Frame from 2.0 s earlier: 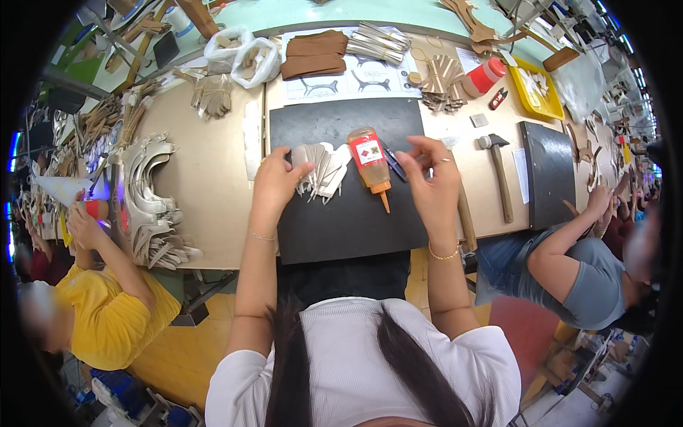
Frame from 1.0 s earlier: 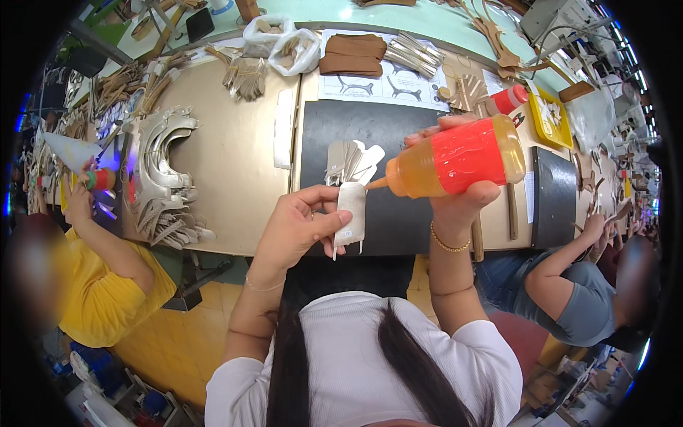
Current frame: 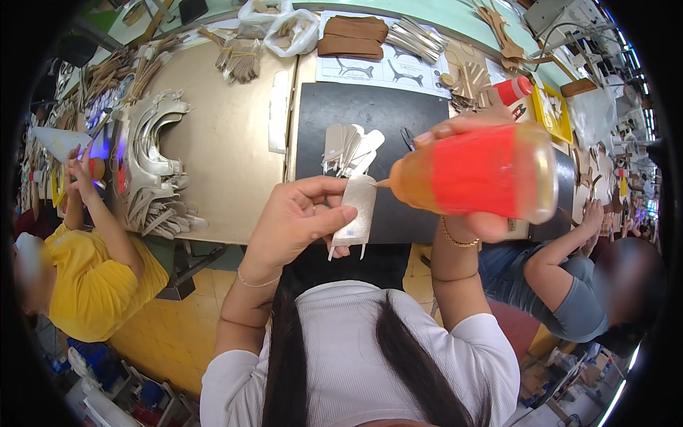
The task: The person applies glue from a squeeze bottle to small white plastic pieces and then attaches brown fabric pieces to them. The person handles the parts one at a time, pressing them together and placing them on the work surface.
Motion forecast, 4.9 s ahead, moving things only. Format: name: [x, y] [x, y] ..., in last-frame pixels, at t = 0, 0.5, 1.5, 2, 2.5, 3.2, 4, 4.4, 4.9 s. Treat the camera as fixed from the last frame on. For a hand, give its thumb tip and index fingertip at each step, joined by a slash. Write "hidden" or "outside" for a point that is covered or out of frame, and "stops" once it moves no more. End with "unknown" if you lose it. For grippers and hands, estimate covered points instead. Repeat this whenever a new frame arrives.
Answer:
glue squeeze bottle with red label: [472, 173] [496, 193] [503, 218] [489, 199] [445, 202] [513, 176] [471, 133] [475, 134] [454, 161]
small white rounded piece: [356, 211] [362, 204] [375, 210] [355, 199] [355, 201] [274, 158] [275, 152] stops
small white rounded piece: hidden hidden hidden hidden hidden hidden [335, 141] [334, 142] [347, 175]
left hand: [355, 209]/[359, 190] [356, 209]/[360, 187] [361, 212]/[364, 202] [345, 204]/[344, 196] [354, 205]/[351, 199] [273, 158]/[269, 161] [337, 147]/[323, 141] [335, 148]/[324, 143] [348, 183]/[349, 159]
right hand: [482, 256]/[457, 113] [547, 293]/[512, 143] [501, 292]/[482, 145] [538, 292]/[500, 156] [462, 295]/[442, 157] [564, 230]/[529, 137] [521, 146]/[460, 106] [527, 153]/[466, 106] [474, 241]/[456, 119]

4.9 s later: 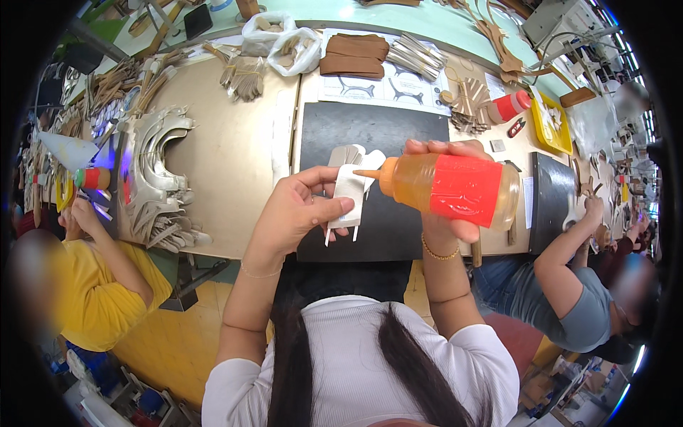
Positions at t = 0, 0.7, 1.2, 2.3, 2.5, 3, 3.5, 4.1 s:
glue squeeze bottle with red label: [448, 187] [483, 205] [475, 202] [541, 204] [540, 211] [533, 210] [534, 222] [528, 230]
small white rounded piece: [348, 196] [351, 210] [352, 211] [317, 210] [276, 196] [279, 193] [273, 201] [273, 201]
left hand: [348, 205]/[350, 180] [355, 214]/[357, 188] [356, 218]/[357, 192] [316, 213]/[314, 197] [280, 195]/[273, 187] [278, 190]/[262, 184] [231, 362]/[444, 417] outside
right hand: [468, 262]/[452, 143] [522, 284]/[501, 159] [518, 273]/[484, 159] [585, 250]/[548, 162] [585, 256]/[548, 170] [582, 253]/[540, 168] [578, 266]/[541, 178] [573, 277]/[539, 189]

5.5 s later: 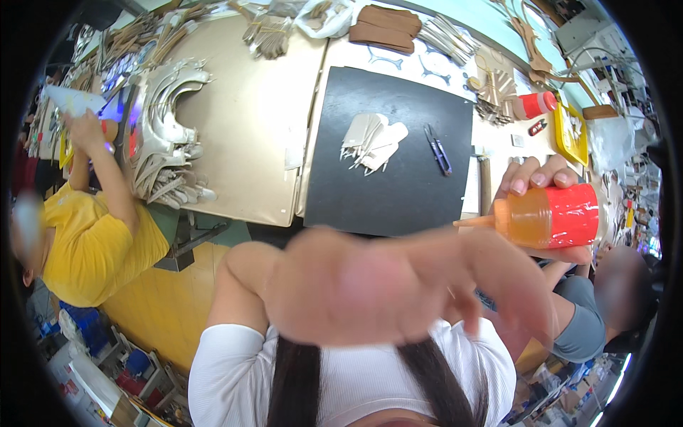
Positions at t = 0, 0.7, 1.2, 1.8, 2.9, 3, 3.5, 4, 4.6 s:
glue squeeze bottle with red label: [550, 218] [540, 210] [532, 199] [497, 166] [530, 214] [505, 210] [481, 205] [543, 220] [517, 205]
small white rounded piece: hidden [359, 131] [354, 128] [369, 167] [378, 175] [379, 176] [382, 179] [343, 168] [292, 177]
left hand: [375, 214]/[540, 263] [352, 133]/[342, 125] [355, 139]/[345, 128] [374, 185]/[375, 153] [379, 194]/[380, 159] [380, 194]/[381, 159] [385, 199]/[388, 165] [344, 175]/[352, 160] [288, 183]/[284, 179]
right hand: [583, 276]/[564, 175] [577, 266]/[550, 169] [568, 259]/[535, 160] [504, 256]/[504, 124] [542, 309]/[552, 173] [517, 305]/[519, 168] [464, 283]/[479, 154] [566, 297]/[565, 174] [553, 275]/[532, 159]

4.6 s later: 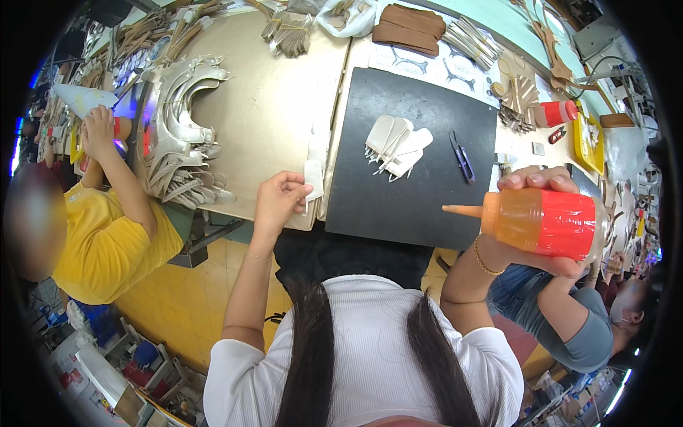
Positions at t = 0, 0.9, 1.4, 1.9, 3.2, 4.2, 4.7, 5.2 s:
glue squeeze bottle with red label: [542, 223] [547, 224] [515, 193] [523, 214] [562, 242] [551, 228] [556, 239] [523, 186]
small white rounded piece: [313, 179] hidden hidden hidden [323, 166] stops
small white rounded piece: [379, 133] [379, 133] [399, 191] [401, 196] [362, 197] [312, 196] hidden hidden
small white rounded piece: hidden hidden hidden hidden hidden [387, 133] [388, 132] [400, 171]
left hand: [309, 186]/[305, 181] [379, 140]/[369, 126] [395, 198]/[398, 162] [398, 201]/[401, 168] [354, 201]/[352, 185] [305, 198]/[294, 200] [386, 139]/[374, 125] [398, 176]/[395, 148]
right hand: [570, 294]/[560, 180] [563, 292]/[557, 177] [512, 281]/[524, 148] [511, 304]/[532, 162] [574, 316]/[582, 199] [579, 293]/[565, 183] [575, 307]/[569, 198] [544, 243]/[526, 138]

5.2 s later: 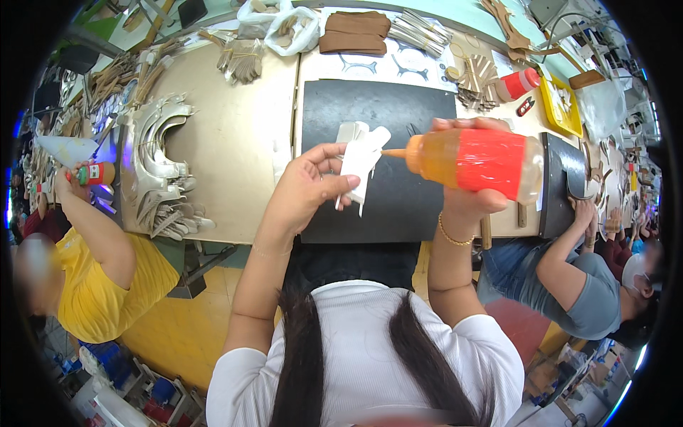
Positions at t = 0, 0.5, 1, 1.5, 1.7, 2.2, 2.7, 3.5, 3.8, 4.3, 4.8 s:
glue squeeze bottle with red label: [473, 161] [457, 173] [485, 191] [447, 184] [453, 185] [505, 181] [513, 179] [485, 169] [475, 177] [503, 200] [461, 191]
small white rounded piece: [355, 173] [362, 195] [362, 193] [362, 193] [361, 192] [256, 117] [257, 110] [258, 98] stops
small white rounded piece: hidden hidden hidden hidden hidden hidden [345, 141] [358, 159] [364, 187] [368, 192] [368, 192]
left hand: [354, 178]/[350, 152] [362, 202]/[358, 166] [363, 200]/[360, 169] [365, 200]/[362, 171] [364, 199]/[362, 171] [259, 110]/[253, 106] [274, 104]/[260, 96] [357, 167]/[354, 146] [363, 197]/[362, 162] [366, 202]/[367, 170] [368, 201]/[371, 178]
right hand: [505, 216]/[472, 113] [467, 252]/[460, 123] [513, 284]/[492, 141] [461, 270]/[438, 130] [476, 269]/[444, 129] [547, 262]/[504, 134] [561, 251]/[511, 137] [516, 229]/[480, 121] [480, 267]/[480, 128] [500, 298]/[503, 148] [467, 282]/[455, 137]

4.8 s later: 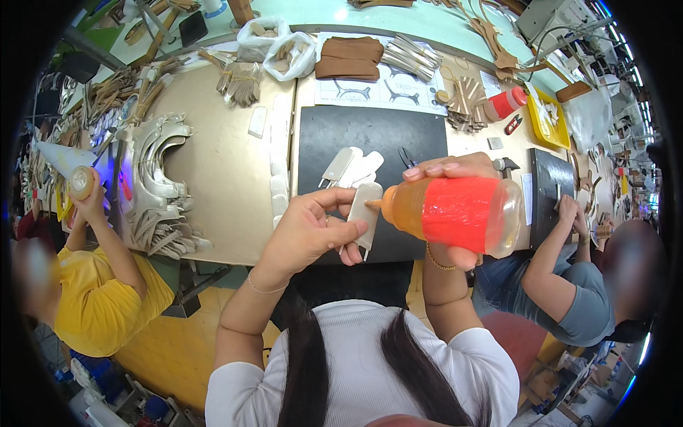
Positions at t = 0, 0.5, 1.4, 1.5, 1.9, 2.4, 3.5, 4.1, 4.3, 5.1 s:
glue squeeze bottle with red label: [450, 212] [494, 218] [487, 210] [488, 212] [491, 203] [459, 204] [446, 221] [496, 218] [492, 209] [497, 213]
small white rounded piece: [364, 215] [338, 196] [253, 140] stops
small white rounded piece: [338, 165] [338, 165] [338, 165] [338, 165] [336, 163] [353, 213] [358, 224] [293, 180] [247, 158] [250, 154]
left hand: [364, 224]/[366, 202] [327, 200]/[324, 184] [307, 157]/[293, 144] [336, 169]/[324, 155] [343, 172]/[336, 163] [355, 226]/[356, 198] [359, 236]/[363, 212] [286, 186]/[283, 171] [247, 160]/[242, 150] [345, 178]/[337, 160]
right hand: [459, 294]/[445, 163] [526, 297]/[497, 172] [527, 283]/[489, 165] [530, 283]/[491, 168] [530, 268]/[496, 163] [471, 296]/[464, 153] [460, 311]/[439, 171] [529, 294]/[499, 170] [530, 284]/[496, 165] [532, 280]/[496, 171]

